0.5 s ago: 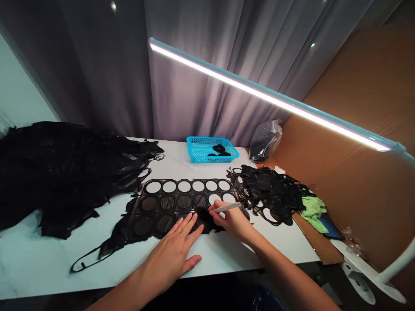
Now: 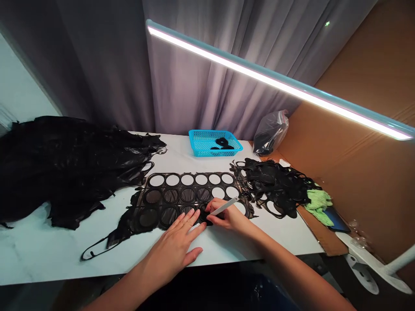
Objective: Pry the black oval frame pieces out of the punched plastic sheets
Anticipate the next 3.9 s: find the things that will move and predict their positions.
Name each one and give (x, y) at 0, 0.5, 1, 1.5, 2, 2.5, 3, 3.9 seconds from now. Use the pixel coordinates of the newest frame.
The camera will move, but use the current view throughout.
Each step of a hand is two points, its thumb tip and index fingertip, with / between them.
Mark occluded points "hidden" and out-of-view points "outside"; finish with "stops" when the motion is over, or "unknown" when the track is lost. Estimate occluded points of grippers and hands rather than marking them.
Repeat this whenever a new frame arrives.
metal tweezers: (223, 207) (222, 208) (232, 193) (216, 187) (215, 188) (222, 167) (200, 190) (199, 190)
left hand: (199, 247)/(207, 226) (199, 248)/(207, 226) (199, 248)/(207, 226) (203, 225)/(202, 203) (202, 226)/(203, 206) (199, 227)/(201, 205) (184, 227)/(187, 206) (183, 227)/(187, 207)
right hand: (208, 218)/(211, 218) (208, 217)/(211, 218) (223, 192)/(222, 198) (204, 197)/(204, 198) (204, 197)/(205, 199) (212, 170)/(211, 174) (189, 199)/(189, 199) (187, 200)/(188, 200)

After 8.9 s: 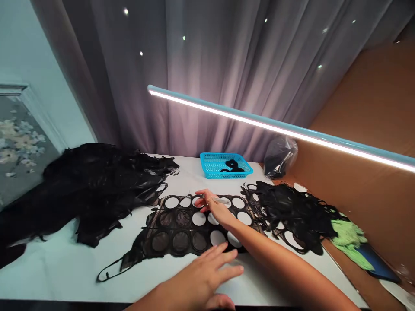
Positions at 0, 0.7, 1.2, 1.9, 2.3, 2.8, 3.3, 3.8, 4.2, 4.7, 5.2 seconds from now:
metal tweezers: (276, 222) (214, 199) (200, 214) (196, 211) (201, 189) (177, 211) (177, 210) (193, 185) (176, 230) (174, 234) (203, 200)
left hand: (232, 306)/(243, 265) (171, 196)/(170, 190) (178, 244)/(182, 228) (174, 251)/(182, 230) (174, 251)/(180, 231) (165, 252)/(166, 232) (165, 253)/(166, 233) (164, 254)/(165, 232) (150, 280)/(157, 259) (149, 280)/(157, 261) (148, 276)/(157, 259)
right hand: (206, 192)/(197, 195) (198, 193)/(193, 198) (183, 219)/(187, 221) (184, 225)/(185, 226) (193, 194)/(192, 198) (166, 224)/(170, 224) (166, 224)/(169, 223) (181, 192)/(182, 198) (161, 247)/(160, 250) (160, 251)/(162, 252) (188, 207)/(189, 212)

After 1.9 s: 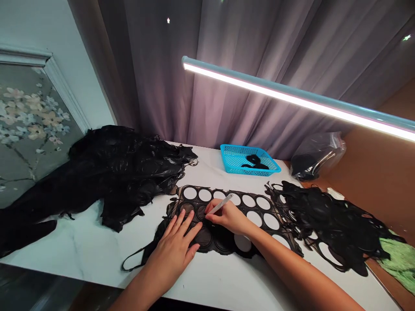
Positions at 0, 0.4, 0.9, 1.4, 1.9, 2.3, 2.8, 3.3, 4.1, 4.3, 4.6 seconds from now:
metal tweezers: (220, 205) (225, 182) (199, 203) (199, 202) (218, 177) (200, 223) (197, 227) (230, 195) (221, 234) (233, 229) (246, 223)
left hand: (196, 243)/(204, 223) (195, 244)/(201, 223) (186, 244)/(186, 223) (187, 244)/(187, 224) (186, 245)/(186, 223) (173, 271)/(180, 250) (172, 271)/(180, 253) (172, 267)/(181, 251) (198, 273)/(206, 251) (196, 273)/(206, 251) (202, 269)/(209, 251)
right hand: (206, 218)/(208, 219) (216, 187)/(214, 190) (188, 215)/(192, 216) (188, 215)/(191, 215) (204, 184)/(205, 189) (184, 240)/(184, 242) (183, 243)/(186, 245) (212, 201)/(213, 206) (206, 247)/(206, 250) (216, 220)/(216, 224) (232, 220)/(230, 224)

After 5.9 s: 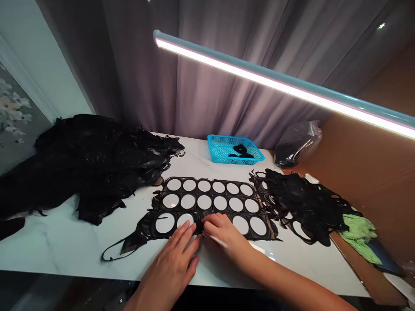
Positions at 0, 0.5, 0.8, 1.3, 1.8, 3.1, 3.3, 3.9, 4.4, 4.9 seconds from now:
metal tweezers: (273, 210) (326, 201) (319, 218) (285, 233) (285, 231) (272, 203) (271, 206) (280, 179) (264, 186) (266, 183)
bunch of thin black oval rings: hidden hidden hidden hidden hidden hidden hidden (262, 171) (247, 184) (260, 169)
left hand: (194, 253)/(204, 236) (192, 248)/(199, 236) (226, 237)/(240, 224) (238, 244)/(256, 230) (240, 245)/(256, 230) (241, 234)/(251, 216) (241, 235)/(252, 216) (245, 230)/(255, 212) (244, 219)/(250, 203) (243, 221)/(250, 203)
right hand: (205, 235)/(204, 238) (300, 193)/(302, 203) (287, 212)/(288, 219) (264, 228)/(269, 233) (265, 227)/(269, 232) (255, 204)/(260, 207) (254, 205)/(258, 208) (264, 178)/(269, 182) (250, 189)/(254, 192) (261, 176)/(260, 179)

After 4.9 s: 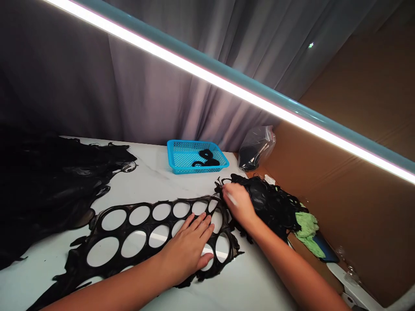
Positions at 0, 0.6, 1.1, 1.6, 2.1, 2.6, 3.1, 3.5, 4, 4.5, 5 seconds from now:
metal tweezers: (232, 200) (214, 207) (214, 211) (241, 182) (251, 188) (216, 218) (211, 223) (237, 186) (226, 229) (220, 248) (246, 202)
black punched plastic sheet: (159, 238) (159, 239) (159, 240) (158, 237) (155, 230) stops
bunch of thin black oval rings: (225, 184) (197, 207) (196, 208) (227, 178) (227, 189) (195, 218) (194, 217) (226, 183) (204, 228) (200, 238) (234, 196)
left hand: (210, 254)/(216, 228) (187, 242)/(194, 219) (188, 243)/(196, 221) (187, 232)/(189, 210) (183, 227)/(186, 213) (182, 257)/(191, 237) (184, 261)/(192, 240) (181, 263)/(191, 244) (177, 285)/(198, 261) (176, 286)/(198, 260) (175, 282)/(197, 263)
right hand: (227, 192)/(226, 196) (200, 214)/(204, 218) (198, 216)/(202, 221) (225, 181)/(228, 187) (230, 185)/(237, 189) (196, 224)/(204, 228) (195, 227)/(200, 232) (227, 185)/(229, 190) (203, 241)/(214, 241) (201, 252)/(206, 259) (232, 199)/(235, 207)

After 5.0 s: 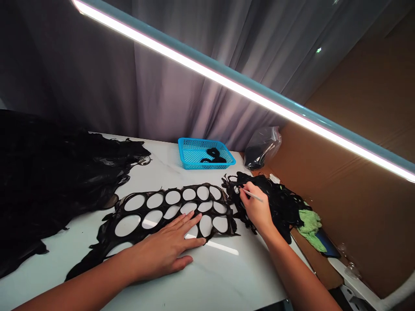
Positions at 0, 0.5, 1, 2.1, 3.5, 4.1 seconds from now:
metal tweezers: (252, 194) (216, 213) (209, 239) (239, 183) (208, 213) (219, 185)
bunch of thin black oval rings: (241, 189) (196, 220) (188, 232) (217, 193) (204, 201) (224, 175)
left hand: (188, 258)/(207, 243) (172, 263)/(186, 247) (168, 269)/(185, 249) (182, 270)/(197, 251) (175, 245)/(190, 225) (174, 248)/(189, 229)
right hand: (239, 192)/(242, 199) (196, 223)/(206, 224) (191, 246)/(196, 249) (218, 186)/(227, 191) (194, 221)/(198, 225) (213, 188)/(211, 192)

